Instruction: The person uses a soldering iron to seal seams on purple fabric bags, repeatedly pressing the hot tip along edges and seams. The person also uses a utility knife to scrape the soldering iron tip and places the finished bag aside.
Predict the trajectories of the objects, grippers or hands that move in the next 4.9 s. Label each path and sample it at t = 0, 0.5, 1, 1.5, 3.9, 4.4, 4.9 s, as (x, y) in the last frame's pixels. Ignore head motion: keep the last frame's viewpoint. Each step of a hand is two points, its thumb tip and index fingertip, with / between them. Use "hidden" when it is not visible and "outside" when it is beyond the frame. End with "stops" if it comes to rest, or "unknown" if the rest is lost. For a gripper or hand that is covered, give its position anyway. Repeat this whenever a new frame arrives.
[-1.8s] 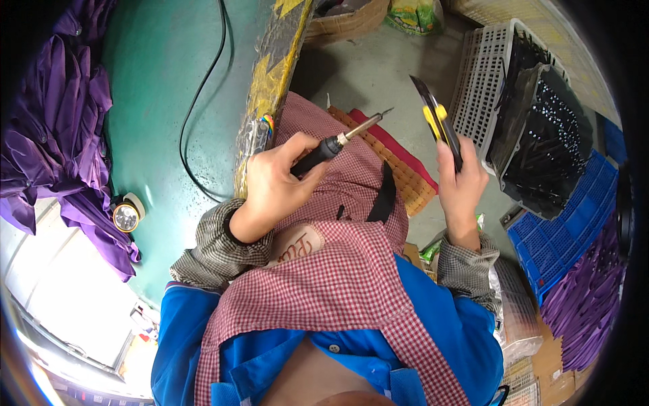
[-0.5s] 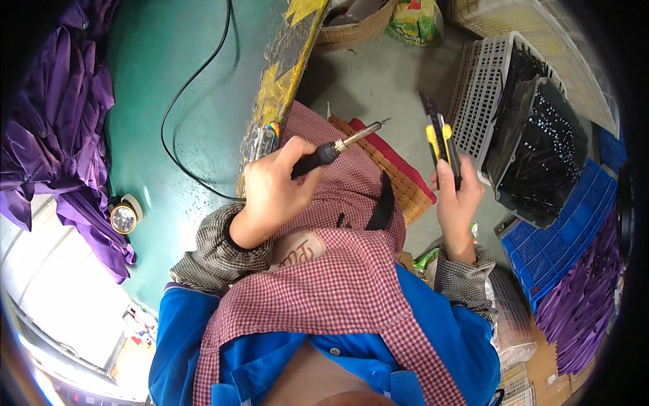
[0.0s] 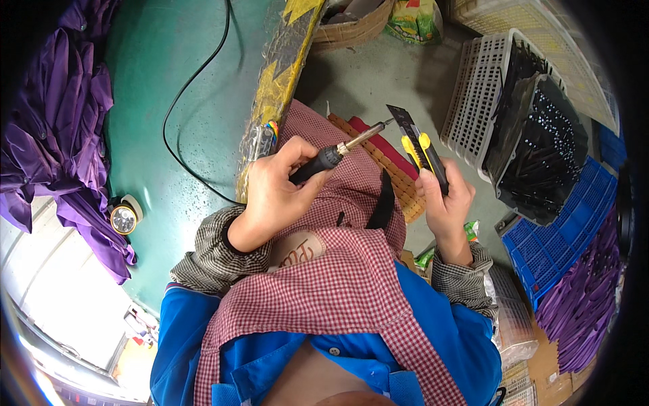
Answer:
black soldering iron: (330, 157) (329, 151) (334, 158) (335, 159) (314, 157) (330, 152) (315, 142)
yellow and black utility knife: (422, 152) (415, 153) (428, 146) (425, 149) (411, 117) (429, 124) (430, 139)
left hand: (328, 169)/(313, 160) (319, 161)/(313, 151) (330, 173)/(332, 169) (332, 174)/(330, 171) (295, 152)/(330, 185) (323, 167)/(319, 160) (308, 158)/(296, 144)
right hand: (419, 170)/(426, 163) (416, 169)/(425, 160) (424, 166)/(431, 159) (422, 166)/(430, 158) (416, 148)/(419, 132) (435, 142)/(426, 138) (431, 160)/(428, 147)

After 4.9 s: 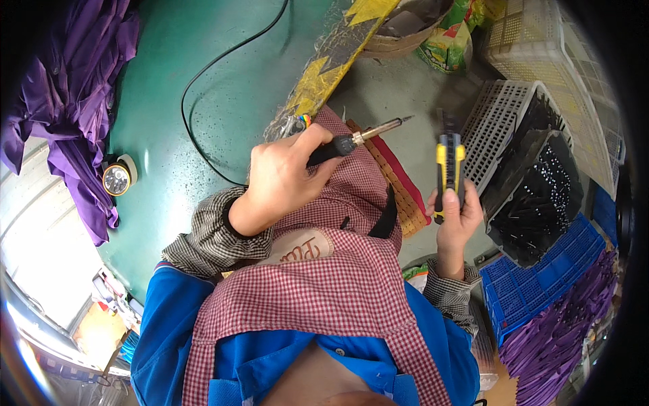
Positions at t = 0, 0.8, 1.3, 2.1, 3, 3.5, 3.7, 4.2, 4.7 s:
black soldering iron: (343, 145) (336, 140) (333, 135) (258, 109) outside outside outside hidden hidden
yellow and black utility knife: (449, 168) (422, 161) (418, 164) (384, 28) outside stops
left hand: (331, 159)/(325, 143) (316, 153)/(317, 140) (315, 143)/(311, 130) (254, 121)/(263, 122) outside unknown
right hand: (444, 187)/(443, 174) (423, 184)/(433, 174) (425, 183)/(420, 179) (396, 64)/(404, 28) unknown

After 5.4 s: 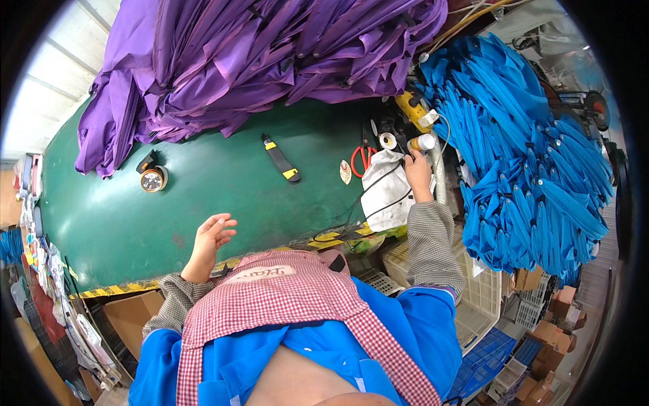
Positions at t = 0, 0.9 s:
black soldering iron: (403, 145) (408, 159)
right hand: (407, 155)/(410, 149) (412, 165)/(418, 161)

